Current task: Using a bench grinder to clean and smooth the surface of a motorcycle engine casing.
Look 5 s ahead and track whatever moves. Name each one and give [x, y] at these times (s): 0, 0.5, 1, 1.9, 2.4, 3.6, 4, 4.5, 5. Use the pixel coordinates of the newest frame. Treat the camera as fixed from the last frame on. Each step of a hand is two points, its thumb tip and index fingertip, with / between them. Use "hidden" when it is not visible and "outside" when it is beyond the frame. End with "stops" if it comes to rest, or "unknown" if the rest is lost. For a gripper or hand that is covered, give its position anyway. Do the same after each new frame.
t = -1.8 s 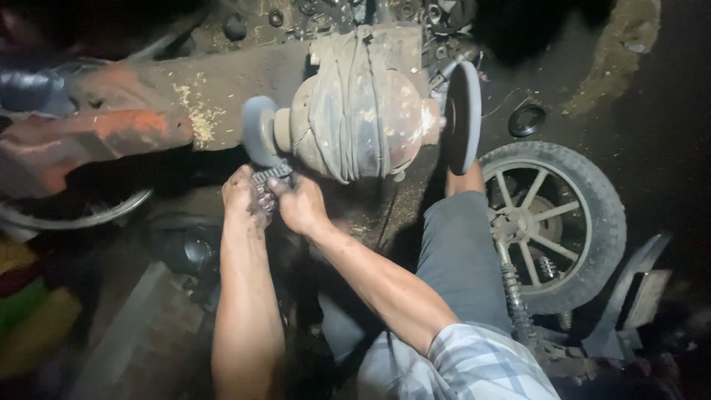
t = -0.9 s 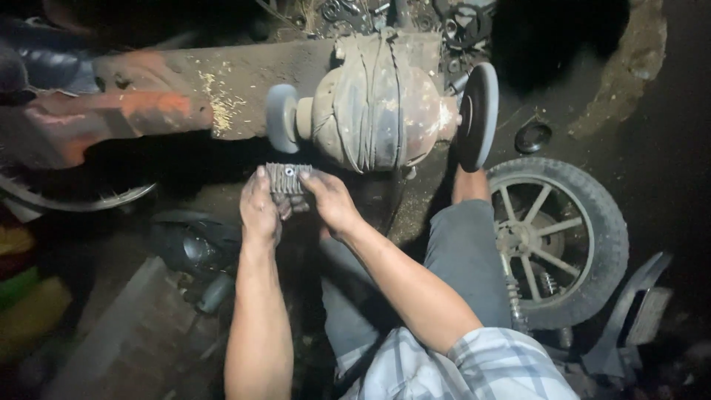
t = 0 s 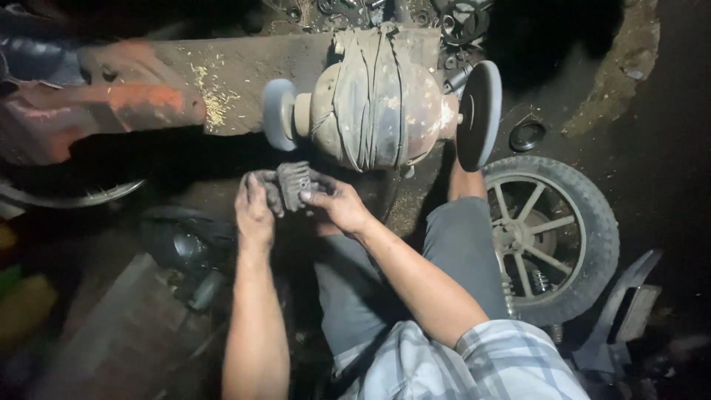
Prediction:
small finned metal engine cover: [293, 186] [286, 169] [281, 163] [277, 171] [273, 171] [271, 172] [280, 164] [268, 181] [276, 163]
left hand: [271, 180]/[279, 178] [266, 166]/[271, 172] [262, 165]/[272, 169] [260, 177]/[264, 169] [259, 166]/[267, 173] [253, 170]/[260, 171] [255, 158]/[265, 170] [248, 175]/[255, 170] [267, 165]/[267, 168]
right hand: [295, 194]/[301, 181] [279, 181]/[293, 185] [279, 179]/[291, 164] [279, 184]/[285, 169] [275, 174]/[281, 173] [265, 182]/[272, 182] [270, 172]/[275, 172] [265, 195]/[275, 187] [276, 169]/[288, 165]

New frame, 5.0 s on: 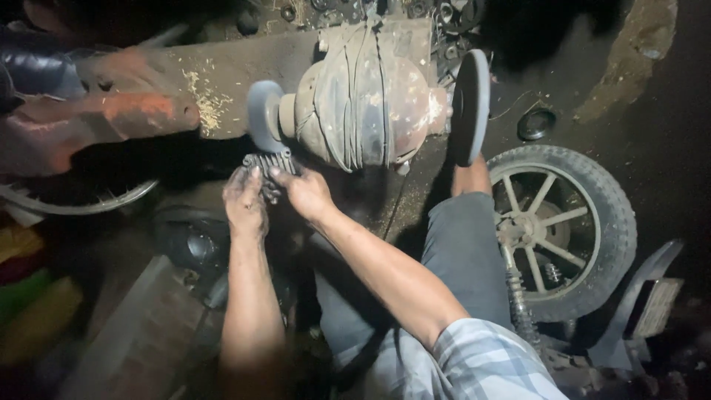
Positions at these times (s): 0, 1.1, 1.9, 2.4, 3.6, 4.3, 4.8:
small finned metal engine cover: [269, 166] [272, 184] [278, 185] [262, 174] [277, 181] [288, 207] [264, 169]
left hand: [259, 168]/[261, 170] [266, 193]/[256, 190] [260, 193]/[270, 189] [247, 160]/[262, 167] [259, 168]/[267, 178] [277, 209]/[281, 216] [260, 172]/[271, 185]
right hand: [267, 172]/[282, 167] [271, 195]/[273, 170] [277, 191]/[279, 176] [270, 168]/[267, 170] [277, 164]/[270, 174] [288, 193]/[286, 193] [270, 173]/[280, 186]

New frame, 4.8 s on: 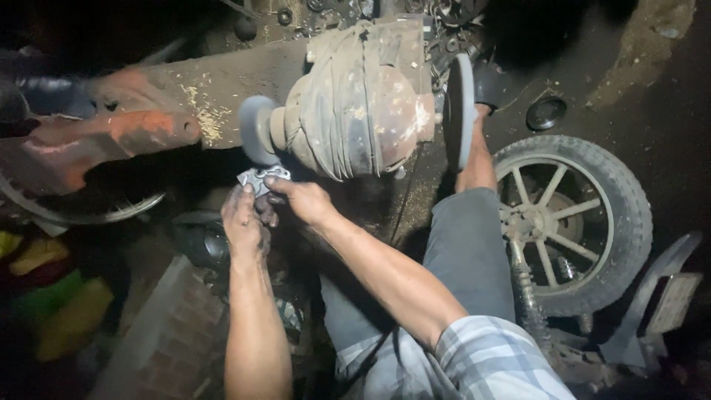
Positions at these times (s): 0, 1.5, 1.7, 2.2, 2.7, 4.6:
small finned metal engine cover: [262, 180] [284, 184] [290, 184] [263, 192] [396, 185] hidden
left hand: [258, 183]/[270, 195] [289, 180]/[280, 185] [290, 194]/[287, 194] [251, 195]/[258, 178] [349, 224]/[343, 220] [379, 240]/[373, 222]
right hand: [268, 184]/[281, 194] [289, 190]/[293, 195] [288, 193]/[291, 198] [282, 186]/[289, 181] [425, 183]/[423, 183] [425, 191]/[419, 186]

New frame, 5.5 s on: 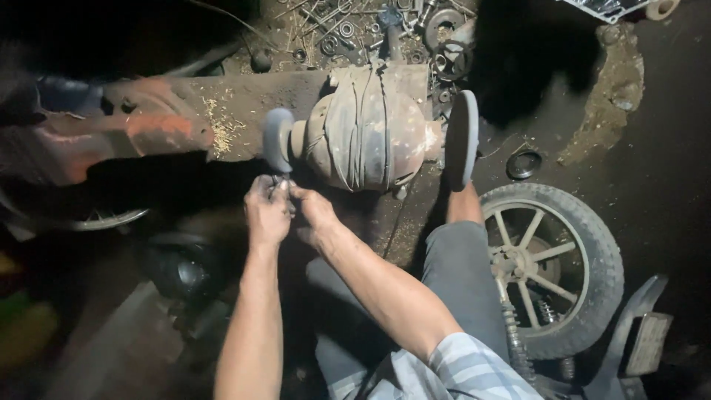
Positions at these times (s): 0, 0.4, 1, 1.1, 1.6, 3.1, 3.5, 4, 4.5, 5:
left hand: [281, 183]/[284, 186] [275, 182]/[279, 184] [287, 205]/[287, 202] [288, 199]/[289, 198] [282, 179]/[283, 182] [282, 187]/[278, 189] [283, 194]/[283, 194] [285, 181]/[281, 186] [280, 201]/[285, 200] [279, 182]/[277, 187]
right hand: [287, 188]/[289, 194] [288, 186]/[287, 193] [292, 196]/[298, 202] [283, 193]/[292, 203] [291, 178]/[287, 197] [276, 178]/[278, 187] [290, 199]/[281, 191] [280, 185]/[283, 200] [303, 207]/[292, 194] [282, 190]/[282, 196]

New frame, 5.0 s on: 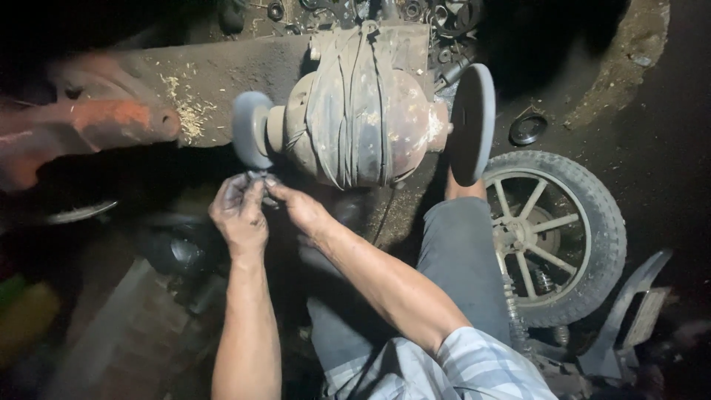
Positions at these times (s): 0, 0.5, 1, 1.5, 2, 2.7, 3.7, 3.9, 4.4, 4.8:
round metal valve cap: [257, 178] [257, 191] [269, 180] [283, 188] [438, 224] outside hidden hidden hidden hidden
round metal valve cap: hidden hidden hidden hidden hidden hidden [653, 102] [418, 237] [286, 191] [266, 175]
left hand: [256, 176]/[254, 181] [253, 195]/[261, 197] [255, 169]/[260, 180] [248, 183]/[253, 183] [382, 221]/[381, 217] [385, 234]/[391, 213] [429, 233]/[423, 220] [410, 249]/[398, 233] [291, 199]/[292, 199] [263, 173]/[264, 178]
right hand: [261, 182]/[263, 186] [266, 193]/[265, 189] [272, 168]/[268, 187] [266, 190]/[267, 190] [410, 208]/[409, 199] outside [616, 109]/[615, 95] [431, 228]/[422, 221] [291, 193]/[299, 202] [273, 177]/[270, 186]

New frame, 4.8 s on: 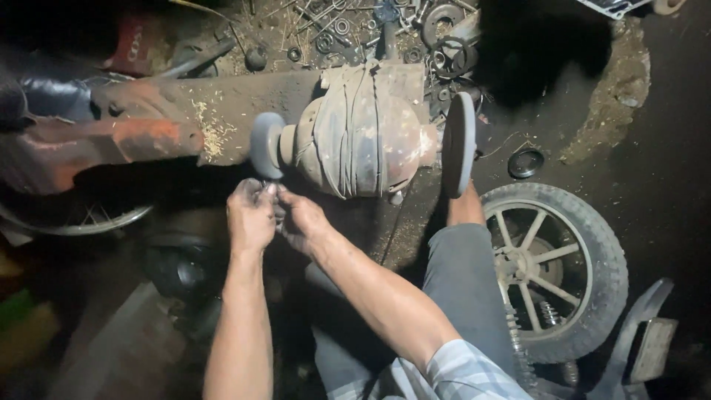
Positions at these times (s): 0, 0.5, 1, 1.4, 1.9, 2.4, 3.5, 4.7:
round metal valve cap: [272, 188] [264, 186] [277, 211] [274, 187] [261, 185] [284, 199] [278, 205] [273, 202]
left hand: [269, 186]/[270, 191] [262, 188]/[265, 190] [275, 219]/[280, 217] [274, 187]/[272, 191] [264, 193]/[265, 194] [285, 208]/[288, 210] [276, 215]/[279, 213] [268, 212]/[271, 209]
right hand: [278, 190]/[274, 199] [272, 186]/[273, 197] [282, 197]/[285, 196] [274, 193]/[273, 202] [272, 191]/[274, 191] [285, 209]/[295, 214] [272, 196]/[276, 195] [276, 196]/[274, 191]

